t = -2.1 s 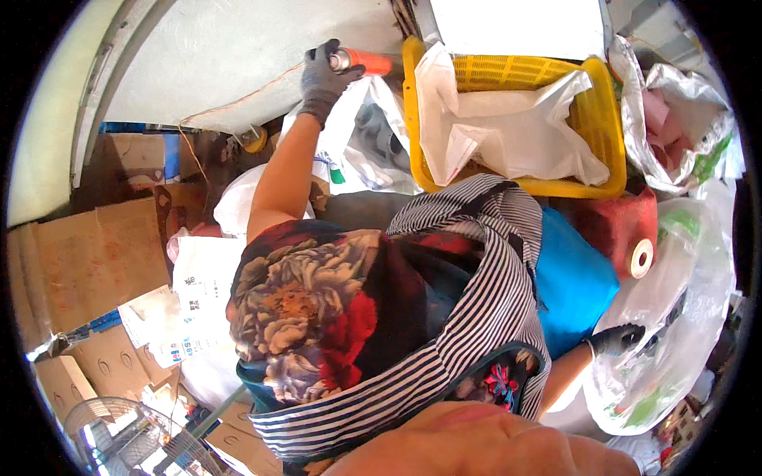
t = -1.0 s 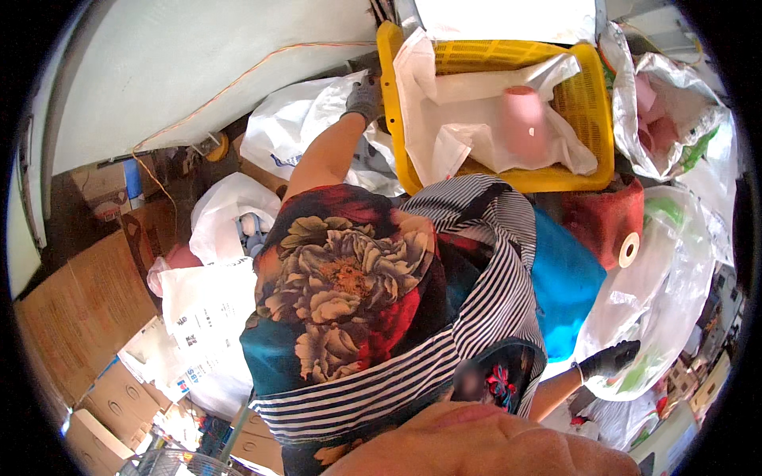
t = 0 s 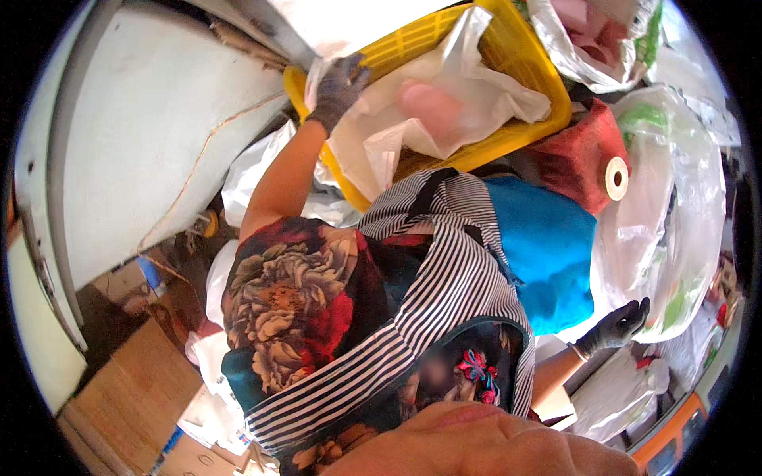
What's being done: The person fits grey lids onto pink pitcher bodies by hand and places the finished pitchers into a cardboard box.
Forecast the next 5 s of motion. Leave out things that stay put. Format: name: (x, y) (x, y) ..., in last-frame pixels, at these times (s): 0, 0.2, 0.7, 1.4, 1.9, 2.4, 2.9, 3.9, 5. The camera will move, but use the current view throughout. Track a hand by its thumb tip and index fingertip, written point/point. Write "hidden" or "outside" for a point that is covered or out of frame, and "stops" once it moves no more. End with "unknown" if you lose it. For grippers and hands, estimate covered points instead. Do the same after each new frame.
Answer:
pink pitcher body: (430, 107) (430, 107) (500, 106) (607, 238) (587, 239) (579, 234) (588, 233) (562, 206) (535, 193)
pink plastic sprue: hidden hidden (506, 88) (616, 227) (593, 236) (641, 214) hidden hidden hidden
left hand: (365, 73)/(359, 60) (401, 86)/(386, 81) (483, 119)/(496, 92) (576, 277)/(612, 270) (557, 269)/(574, 255) (654, 169)/(657, 191) (452, 70)/(459, 54) (592, 166)/(575, 167) (557, 141)/(550, 151)
right hand: (637, 303)/(647, 300) (621, 325)/(630, 319) (598, 281)/(626, 270) (548, 244)/(601, 268) (542, 246)/(605, 251) (541, 255)/(606, 252) (554, 252)/(614, 249) (576, 161)/(575, 164) (575, 154)/(571, 152)

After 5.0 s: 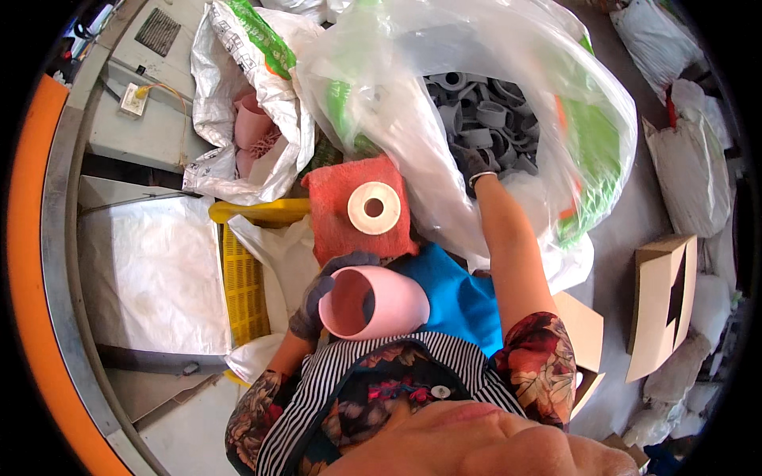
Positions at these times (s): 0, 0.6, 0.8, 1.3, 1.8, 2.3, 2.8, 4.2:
pink pitcher body: (374, 302) (376, 297) (380, 298) (379, 295) (380, 315) (401, 309) (394, 305) (382, 318)
grey pitcher lid with handle: hidden (443, 100) (467, 94) (476, 116) (421, 188) (467, 205) (431, 228) (401, 240)
left hand: (331, 277)/(361, 257) (332, 270)/(364, 253) (336, 267)/(370, 249) (329, 264)/(363, 241) (368, 283)/(385, 268) (388, 265)/(404, 242) (392, 246)/(411, 229) (367, 252)/(387, 217)
right hand: (451, 147)/(449, 148) (456, 118)/(457, 112) (486, 121)/(491, 110) (511, 122)/(480, 119) (482, 218)/(460, 184) (525, 243)/(504, 245) (487, 243)/(461, 258) (451, 237)/(445, 232)

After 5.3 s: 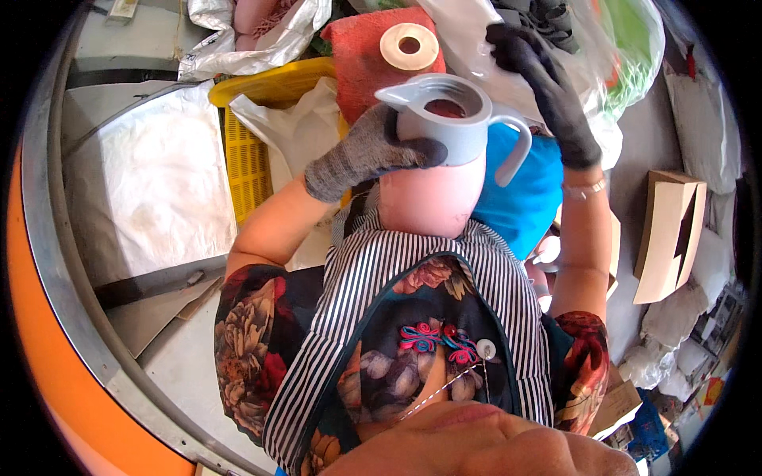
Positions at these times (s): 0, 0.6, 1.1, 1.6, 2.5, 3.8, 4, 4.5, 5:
pink pitcher body: (431, 188) (366, 76) (386, 70) (383, 57) (513, 126) (510, 126) (511, 131) (459, 159) (414, 118)
grey pitcher lid with handle: (443, 117) (317, 25) (354, 17) (386, 16) (484, 61) (546, 132) (533, 162) (515, 152) (438, 75)
cream ring-shaped block: (408, 46) (474, 23) outside (472, 20) hidden (410, 47) stops
pink stopper with grey lever: hidden hidden hidden hidden hidden (626, 191) (596, 207) (572, 168) (518, 96)
left hand: (431, 159)/(430, 99) (338, 67)/(299, 21) (398, 46)/outside outside (439, 104)/(468, 81) (481, 153)/(471, 125) (491, 180)/(487, 143) (486, 152)/(476, 107) (411, 68)/(396, 20)
right hand: (499, 67)/(484, 38) (459, 21)/(468, 8) outside (461, 30)/(471, 8) (524, 127)/(534, 123) (601, 223)/(656, 151) (567, 242)/(596, 172) (525, 236)/(556, 195) (500, 220)/(515, 200)

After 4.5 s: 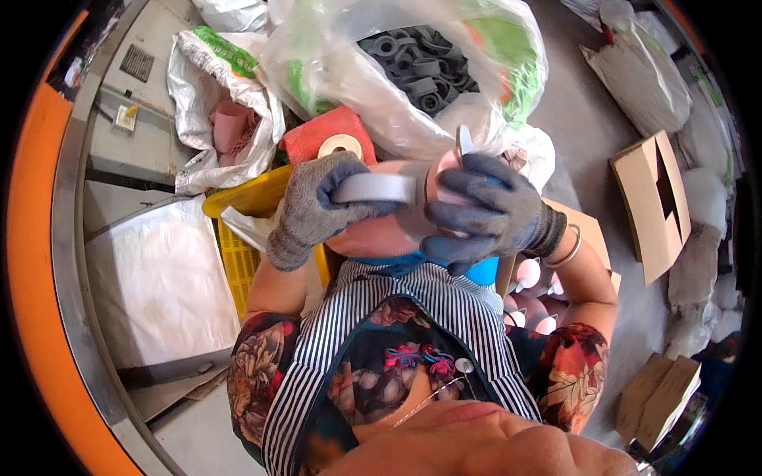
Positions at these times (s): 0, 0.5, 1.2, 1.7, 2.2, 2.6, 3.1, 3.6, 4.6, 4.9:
pink pitcher body: (375, 217) (346, 203) (557, 218) (504, 385) (500, 378) hidden hidden hidden hidden hidden
grey pitcher lid with handle: (413, 196) (352, 167) (559, 268) (536, 396) (511, 394) hidden hidden hidden hidden hidden
pink stopper with grey lever: (449, 184) (404, 158) (582, 288) (546, 401) (517, 402) hidden hidden hidden hidden hidden
small white bag of stoppers: (530, 155) (530, 155) (530, 155) (530, 155) (530, 155) (530, 155) (544, 149) (546, 167) stops
left hand: (393, 205)/(374, 178) (329, 167)/(314, 138) (506, 240)/(557, 193) (498, 257)/(529, 240) (460, 239)/(480, 215) (519, 177)/(525, 157) (507, 168)/(504, 144) (509, 177)/(512, 159) (185, 276)/(206, 268) (198, 200)/(209, 199)
right hand: (447, 253)/(434, 206) (433, 254)/(411, 224) (555, 291)/(575, 260) (515, 396)/(518, 390) (504, 377)/(505, 376) (535, 188)/(558, 190) (568, 149)/(560, 134) (568, 179)/(567, 167) (438, 122)/(435, 107) (433, 132)/(426, 116)

